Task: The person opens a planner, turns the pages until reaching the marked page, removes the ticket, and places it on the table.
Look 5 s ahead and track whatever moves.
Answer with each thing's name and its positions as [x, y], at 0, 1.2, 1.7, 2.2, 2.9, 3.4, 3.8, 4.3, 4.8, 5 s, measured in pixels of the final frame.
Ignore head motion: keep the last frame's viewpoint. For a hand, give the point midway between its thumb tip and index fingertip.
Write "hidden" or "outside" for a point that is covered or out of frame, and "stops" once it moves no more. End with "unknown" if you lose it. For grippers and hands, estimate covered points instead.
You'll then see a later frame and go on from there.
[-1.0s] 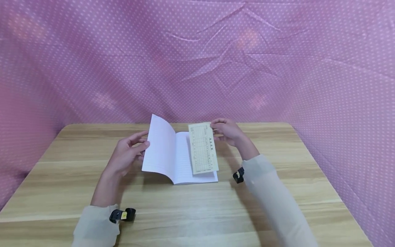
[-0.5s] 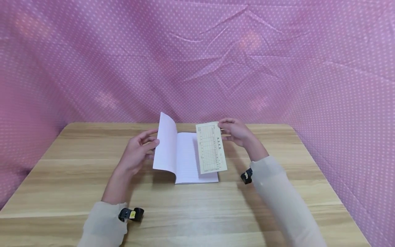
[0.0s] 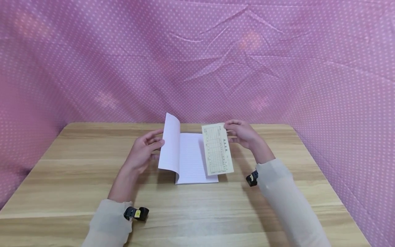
white lined notebook: [186, 155] [195, 157] stops
pale yellow paper ticket: [217, 149] [229, 150] [233, 152] [235, 154] [240, 155] [242, 156] [243, 159] [243, 159] [244, 160] [246, 160]
left hand: [162, 136] [179, 139] [186, 143] [194, 145] [199, 146] [204, 148] [208, 151] [210, 152] stops
right hand: [221, 126] [231, 128] [235, 130] [238, 132] [242, 136] [243, 137] [242, 139] stops

